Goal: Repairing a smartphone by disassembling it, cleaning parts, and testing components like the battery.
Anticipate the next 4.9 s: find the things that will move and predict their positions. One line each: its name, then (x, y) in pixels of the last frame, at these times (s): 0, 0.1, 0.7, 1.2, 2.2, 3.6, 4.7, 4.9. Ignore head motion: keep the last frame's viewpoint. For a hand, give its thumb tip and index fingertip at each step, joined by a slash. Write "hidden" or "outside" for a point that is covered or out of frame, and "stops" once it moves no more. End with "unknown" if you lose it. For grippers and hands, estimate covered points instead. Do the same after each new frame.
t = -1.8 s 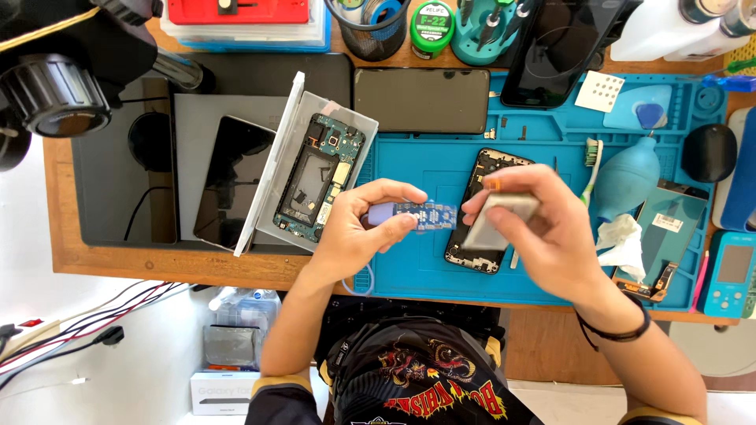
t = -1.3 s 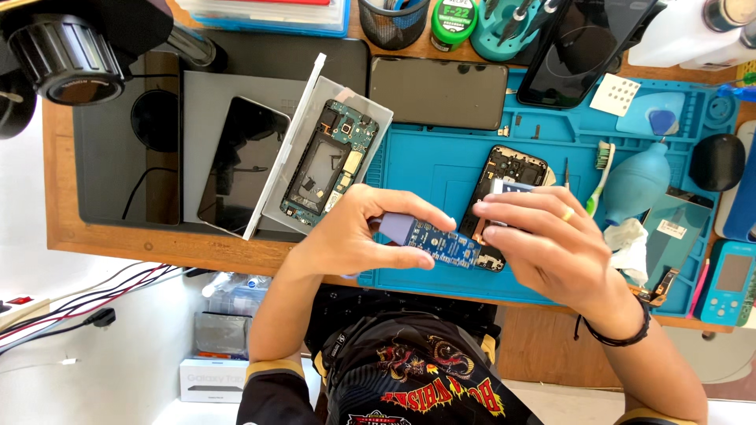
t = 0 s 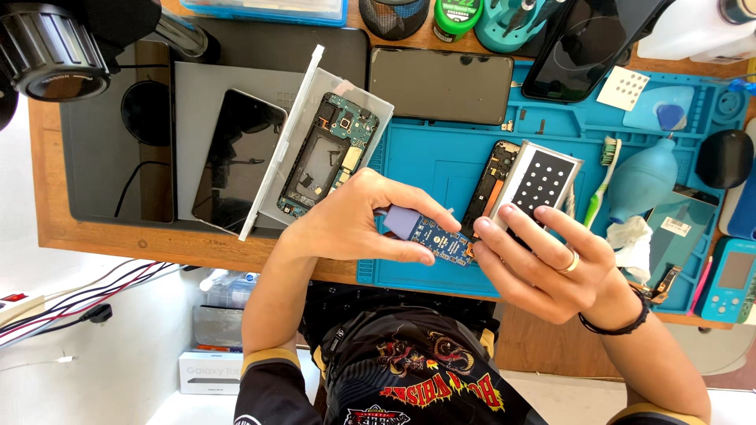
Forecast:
silver phone battery with black dotted face: (539, 189) (539, 189) (535, 202) (497, 222) (524, 223) (463, 207) (468, 186) (464, 189)
blue battery tester board with lavender USB cable: (437, 240) (437, 239) (444, 238) (441, 239) (446, 220) (417, 225) (412, 228) (412, 235)
left hand: (437, 262)/(455, 232) (437, 261)/(454, 231) (440, 258)/(459, 226) (436, 261)/(460, 226) (432, 227)/(453, 198) (400, 233)/(437, 243) (425, 241)/(469, 242) (428, 244)/(473, 241)
right hand: (482, 257)/(477, 245) (482, 254)/(477, 245) (485, 238)/(477, 252) (485, 250)/(474, 252) (488, 229)/(518, 218) (439, 280)/(435, 273) (395, 250)/(420, 252) (395, 263)/(422, 260)

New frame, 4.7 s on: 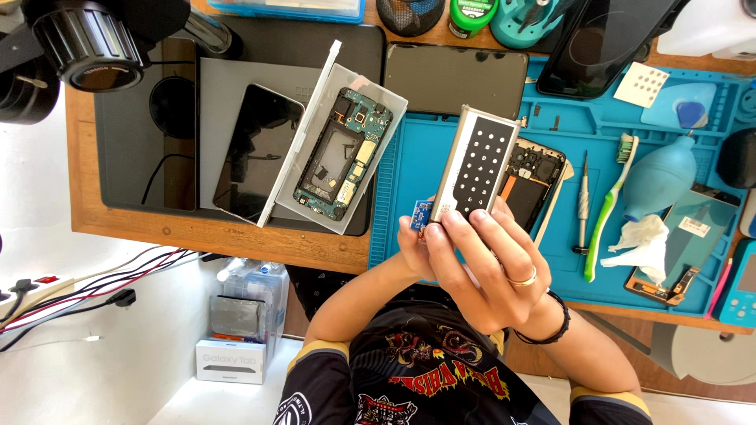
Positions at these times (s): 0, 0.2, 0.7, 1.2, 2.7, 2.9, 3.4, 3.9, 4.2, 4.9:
silver phone battery with black dotted face: (476, 166) (472, 169) (471, 184) (470, 189) (438, 195) (439, 196) (430, 198) (423, 204) (416, 204) (373, 238)
blue battery tester board with lavender USB cable: (422, 215) (422, 222) (430, 249) (440, 263) (425, 267) (427, 267) (422, 273) (417, 281) (420, 280) (435, 268)
left hand: (434, 228)/(479, 230) (437, 229)/(483, 229) (451, 229)/(497, 223) (450, 256)/(498, 239) (433, 276)/(488, 218) (441, 265)/(489, 234) (414, 258)/(468, 246) (407, 290)/(457, 241) (397, 226)/(477, 138) (351, 289)/(406, 141)
right hand: (403, 229)/(427, 231) (402, 242)/(429, 238) (418, 270)/(446, 262) (448, 277)/(462, 275) (434, 282)/(442, 282) (423, 287)/(439, 280) (433, 290)/(438, 282) (442, 301)/(440, 285) (438, 307)/(442, 285) (429, 336)/(431, 302)

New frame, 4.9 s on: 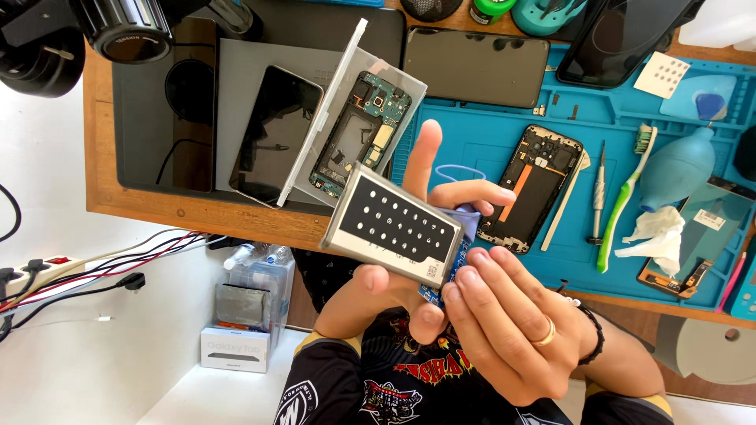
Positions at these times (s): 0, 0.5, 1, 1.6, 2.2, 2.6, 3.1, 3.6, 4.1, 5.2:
silver phone battery with black dotted face: (393, 226) (391, 212) (383, 236) (362, 278) (365, 278) (406, 274) (411, 247) (431, 244) (502, 173) (180, 70)
blue battery tester board with lavender USB cable: (455, 256) (445, 261) (454, 261) (447, 270) (439, 253) (462, 238) (469, 216) (470, 213) (556, 129) hidden
left hand: (374, 274)/(427, 131) (427, 302)/(407, 257) (405, 284)/(445, 204) (380, 335)/(425, 239) (389, 318)/(408, 242) (433, 305)/(439, 232) (414, 222)/(432, 203) (315, 181)/(320, 180) (434, 211)/(443, 202) outside/(86, 257)
right hand: (447, 323)/(449, 290) (459, 310)/(450, 282) (472, 321)/(458, 282) (461, 313)/(458, 312) (477, 287)/(487, 254) (449, 253)/(428, 225) (452, 243)/(440, 203) (458, 233)/(443, 210) (540, 168)/(527, 135) (265, 86)/outside

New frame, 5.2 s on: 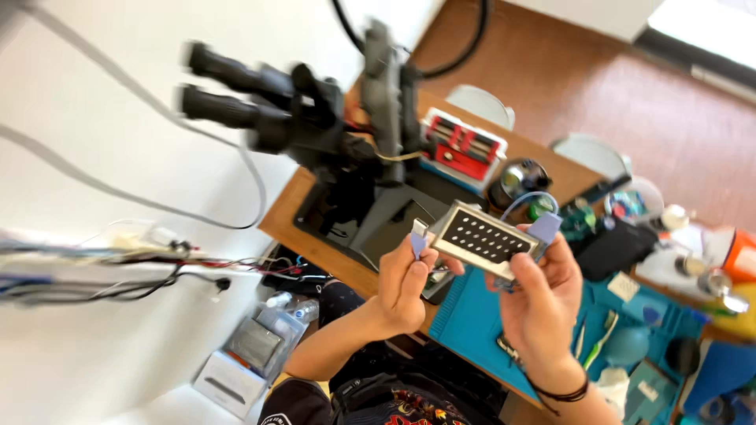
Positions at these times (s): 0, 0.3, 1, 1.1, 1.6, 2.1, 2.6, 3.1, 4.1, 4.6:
silver phone battery with black dotted face: (487, 240) (331, 217) outside outside outside outside hidden hidden hidden hidden
blue battery tester board with lavender USB cable: (540, 236) (388, 212) outside outside outside outside hidden hidden hidden hidden
left hand: (422, 264)/(439, 269) (315, 275)/(283, 275) outside outside outside outside unknown
right hand: (516, 255)/(517, 232) (372, 239)/(384, 211) outside outside outside unknown

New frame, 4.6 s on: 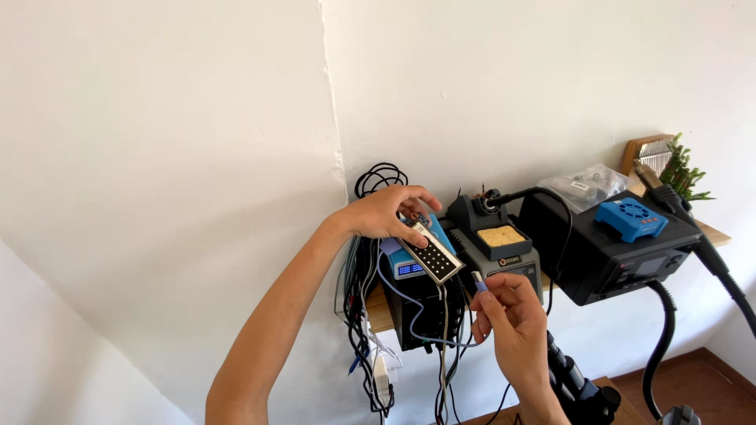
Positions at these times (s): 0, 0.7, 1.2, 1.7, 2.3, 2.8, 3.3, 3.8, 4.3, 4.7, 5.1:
blue battery tester board with lavender USB cable: (395, 238) (396, 239) (398, 250) (406, 246) (403, 252) stops
left hand: (425, 245)/(438, 213) (409, 260)/(433, 238) (423, 254)/(419, 232) (429, 238)/(413, 231) (419, 211)/(430, 223) (425, 205)/(427, 229) (420, 199)/(431, 219) (366, 221)/(388, 215) (367, 236)/(390, 226) (370, 238)/(390, 230) (366, 243)/(391, 235)
right hand: (484, 294)/(482, 287) (475, 292)/(476, 284) (472, 293)/(474, 279) (456, 277)/(455, 276) (455, 275)/(456, 271) (452, 272)/(450, 267) (457, 276)/(454, 260) (480, 276)/(474, 262) (479, 280)/(475, 267) (476, 280)/(474, 266) (470, 279)/(468, 264)

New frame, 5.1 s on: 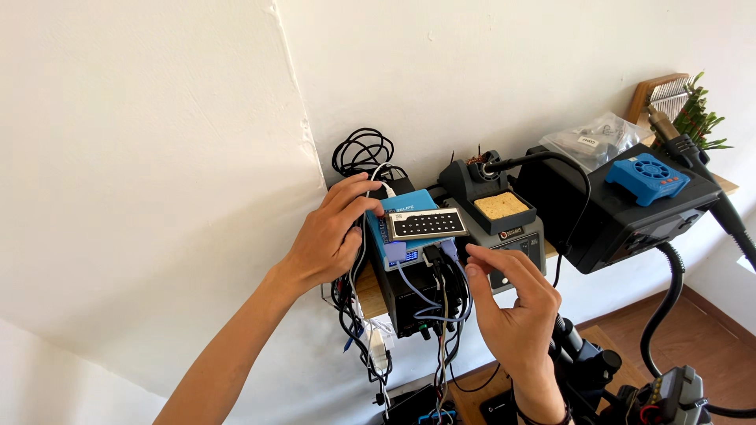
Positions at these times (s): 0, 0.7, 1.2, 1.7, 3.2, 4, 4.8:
right hand: (472, 265)/(469, 249) (472, 246)/(458, 225) (494, 252)/(452, 218) (468, 256)/(432, 221) (459, 252)/(431, 216) stops

